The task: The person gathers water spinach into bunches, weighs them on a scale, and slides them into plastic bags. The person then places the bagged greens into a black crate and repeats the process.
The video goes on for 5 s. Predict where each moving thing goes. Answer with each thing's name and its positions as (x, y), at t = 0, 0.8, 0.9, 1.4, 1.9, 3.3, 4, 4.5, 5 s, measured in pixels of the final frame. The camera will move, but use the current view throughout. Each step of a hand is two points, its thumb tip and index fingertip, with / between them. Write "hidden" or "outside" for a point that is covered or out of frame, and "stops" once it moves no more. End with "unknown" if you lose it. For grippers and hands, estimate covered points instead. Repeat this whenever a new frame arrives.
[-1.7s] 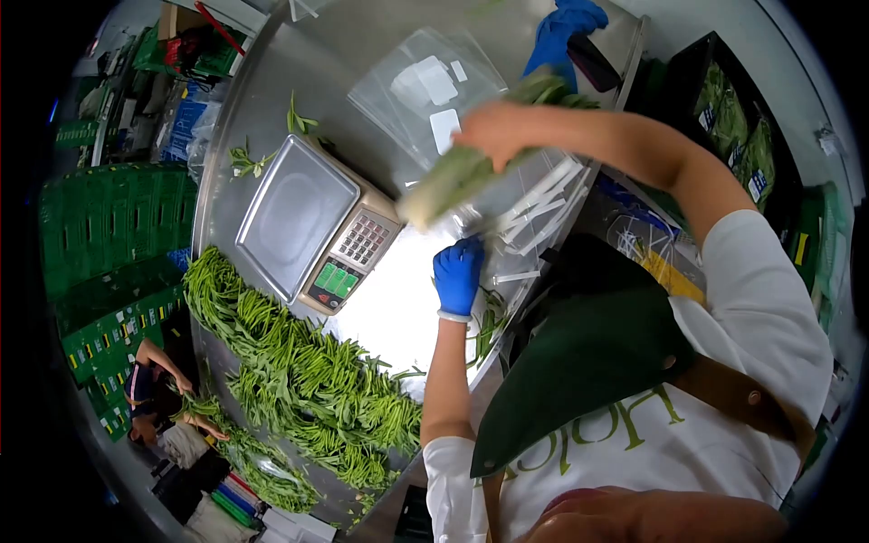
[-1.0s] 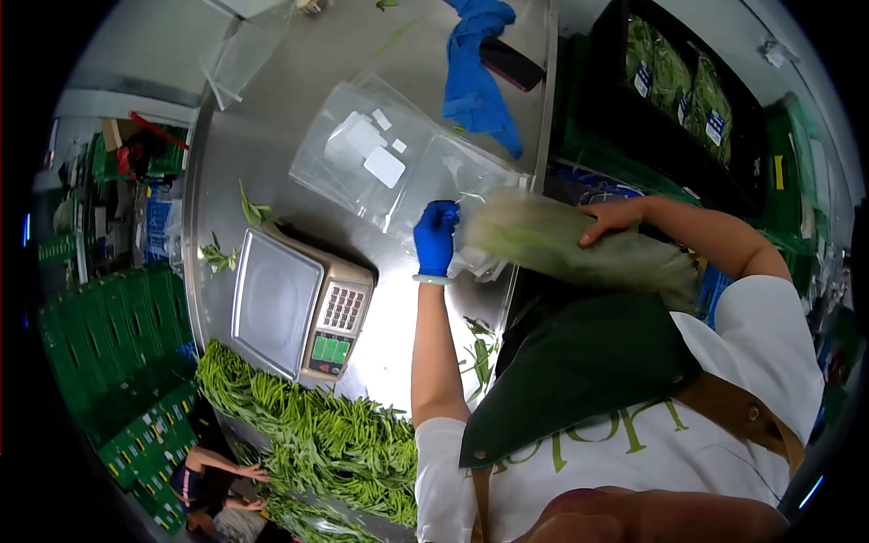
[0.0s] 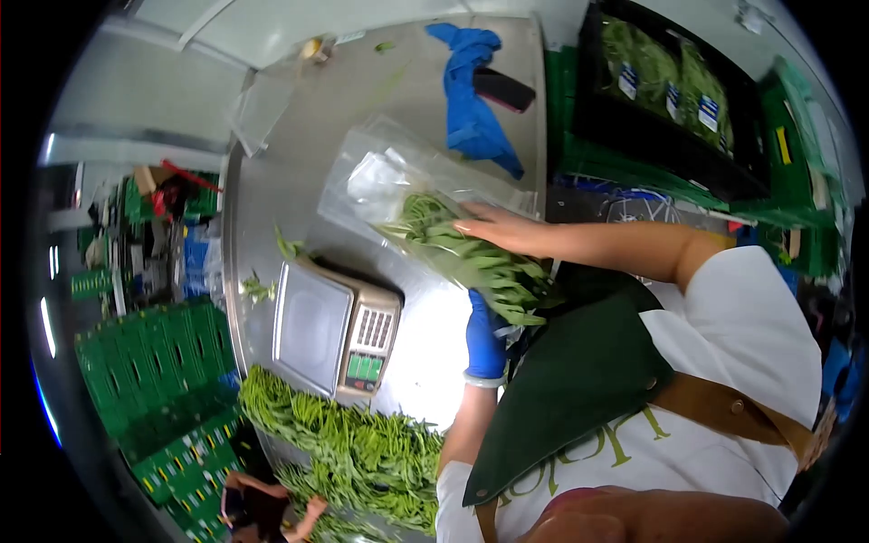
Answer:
bunch of water spinach: (468, 255) (426, 303) (425, 311) (426, 336) (442, 344) (501, 280) (512, 289) (491, 281) (489, 293)
clear plastic bag: (441, 238) (434, 312) (433, 321) (437, 330) (441, 338) (523, 287) (524, 292) (500, 285) (494, 297)
translucent beige wrapping sheet: (468, 255) (463, 250) (460, 253) (330, 146) (322, 145) stops
left hand: (473, 296)/(501, 287) (406, 369)/(441, 362) (411, 367)/(448, 361) (416, 375)/(465, 371) (404, 384)/(456, 377) (584, 347)/(584, 336) (532, 354)/(544, 342) (507, 337)/(529, 348) (496, 324)/(504, 316)
right hand: (459, 230)/(470, 203) (418, 265)/(424, 248) (436, 338)/(430, 320) unknown

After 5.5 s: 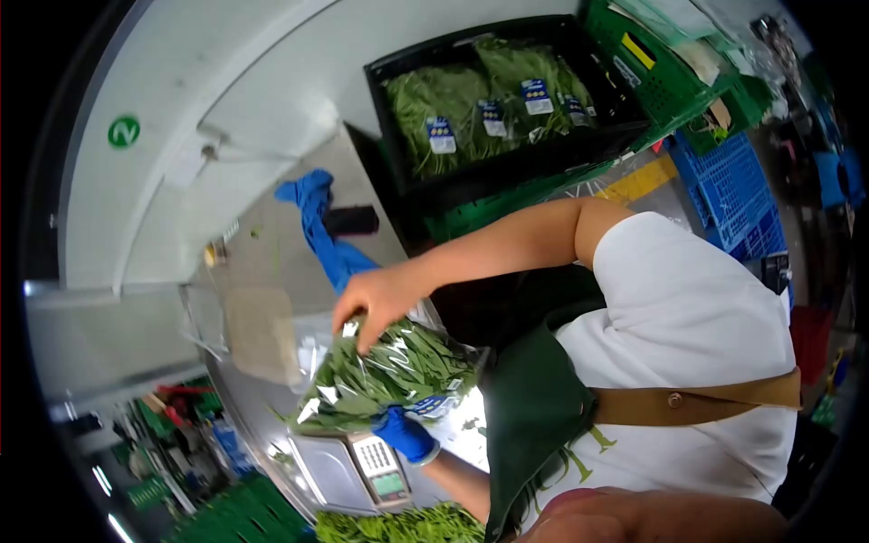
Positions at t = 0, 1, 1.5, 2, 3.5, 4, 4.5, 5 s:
bunch of water spinach: (380, 380) (567, 80) (532, 90) hidden hidden hidden hidden hidden
clear plastic bag: (387, 380) (571, 85) (533, 94) hidden hidden hidden hidden hidden
bunch of water spinach: hidden hidden hidden hidden (511, 539) (526, 542) (527, 519) (516, 528)
left hand: (391, 403)/(363, 392) (496, 120)/(472, 92) (532, 273)/(514, 247) (555, 484)/(537, 487) (508, 535)/(506, 534) (516, 530)/(510, 537) (506, 516)/(502, 513) (491, 530)/(488, 526)
right hand: (363, 350)/(341, 337) (579, 87)/(595, 80) (538, 84)/(540, 61) (441, 384)/(429, 397) (489, 531)/(487, 527) outside (481, 526)/(481, 529) (472, 538)/(470, 542)

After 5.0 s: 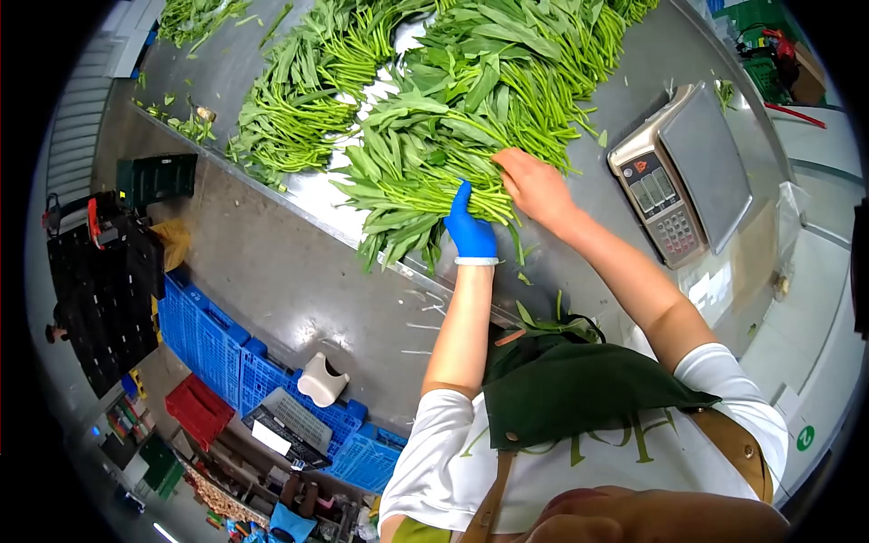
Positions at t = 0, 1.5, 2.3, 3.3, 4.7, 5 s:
bunch of water spinach: (421, 210) (405, 209) (390, 211) (408, 211) (678, 114) (737, 153)
left hand: (463, 185)/(462, 171) (451, 211)/(443, 197) (425, 227)/(427, 214) (445, 221)/(440, 205) (704, 209)/(698, 174) (744, 194)/(739, 176)
right hand: (505, 175)/(499, 158) (496, 211)/(503, 202) (644, 251)/(633, 251) (479, 191)/(497, 177) (707, 240)/(716, 219) (736, 206)/(730, 201)

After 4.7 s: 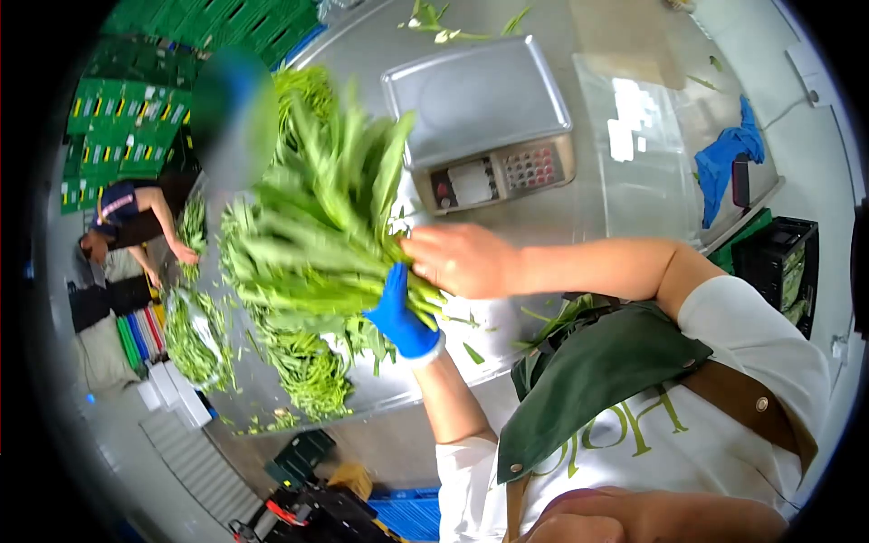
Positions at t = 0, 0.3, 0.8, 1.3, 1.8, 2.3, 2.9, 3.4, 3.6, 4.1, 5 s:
translucent beige wrapping sheet: (625, 41) (625, 41) (625, 41) (612, 41) (627, 43) (641, 153) (644, 142) (644, 142) (644, 142) (644, 142) (685, 203)
bunch of water spinach: (339, 231) (454, 62) (464, 81) (464, 81) (464, 81) (464, 81) (464, 81) (469, 74) (479, 59) (644, 129) (653, 143)
few loose water spinach stalks: hidden hidden hidden hidden hidden (424, 126) (460, 284) (480, 281) stops
left hand: (393, 269)/(374, 251) (473, 99)/(462, 89) (440, 167)/(432, 156) (581, 270)/(575, 258) (542, 260)/(542, 252) (433, 135)/(430, 138) (427, 271)/(431, 263) (414, 95)/(405, 99) (444, 71)/(443, 74) (649, 146)/(636, 135) (611, 146)/(604, 139)
right hand: (421, 273)/(409, 252) (490, 110)/(489, 108) (596, 102)/(595, 83) (611, 80)/(611, 64) (625, 63)/(622, 59) (585, 186)/(583, 165) (550, 146)/(550, 135) (469, 83)/(492, 76) (465, 89)/(483, 75) (645, 161)/(653, 148) (714, 186)/(713, 183)

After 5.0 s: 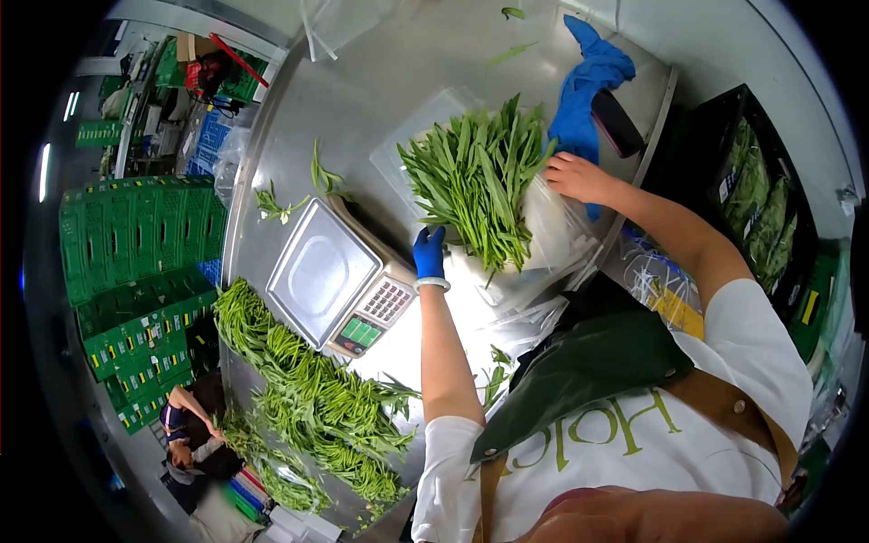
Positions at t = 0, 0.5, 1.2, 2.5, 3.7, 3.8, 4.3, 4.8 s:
translucent beige wrapping sheet: (543, 224) (525, 245) (492, 233) (596, 283) (471, 268) (462, 284) (483, 298) (642, 32)
bunch of water spinach: (482, 183) (532, 232) (503, 237) (603, 290) (480, 304) (461, 330) (485, 338) (482, 368)
clear plastic bag: (473, 232) (473, 232) (486, 261) (527, 242) (483, 309) (472, 340) (490, 358) (501, 382)
left hand: (438, 229)/(433, 222) (484, 281)/(477, 253) (511, 331)/(507, 318) (588, 265)/(595, 261) (435, 348)/(465, 342) (416, 396)/(440, 383) (445, 400)/(493, 399) (441, 425)/(489, 427)
right hand: (560, 187)/(558, 185) (507, 278)/(509, 274) (512, 258)/(484, 220) (602, 258)/(590, 268) (534, 283)/(544, 271) (538, 332)/(558, 322) (510, 452)/(516, 444) (699, 407)/(703, 409)

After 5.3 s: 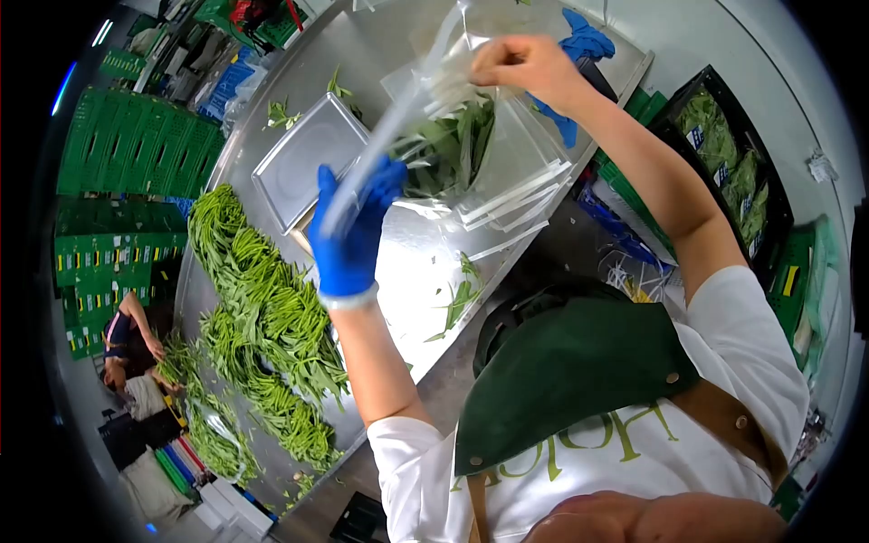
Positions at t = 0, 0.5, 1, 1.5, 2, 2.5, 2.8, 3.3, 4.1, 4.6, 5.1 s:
bunch of water spinach: (445, 147) (510, 214) (516, 216) (512, 217) (514, 225) (509, 224) (510, 218) (507, 220) (491, 205) (612, 123) (720, 127)
clear plastic bag: (432, 136) (528, 237) (532, 236) (529, 239) (529, 243) (526, 240) (527, 239) (510, 229) (493, 209) (622, 130) (720, 127)
left hand: (327, 174)/(376, 162) (541, 298)/(555, 295) (541, 314)/(550, 308) (537, 319)/(545, 312) (537, 321)/(544, 313) (526, 320)/(505, 308) (530, 313)/(534, 298) (489, 275)/(492, 294) (455, 233)/(465, 231) (595, 145)/(592, 140) (676, 105)/(671, 95)
right hand: (480, 86)/(487, 80) (608, 242)/(602, 239) (567, 335)/(564, 330) (559, 342)/(558, 334) (568, 339)/(568, 331) (629, 250)/(614, 238) (588, 240)/(585, 233) (587, 202)/(588, 204) (555, 212)/(537, 201) (720, 121)/(690, 97) (740, 145)/(736, 143)

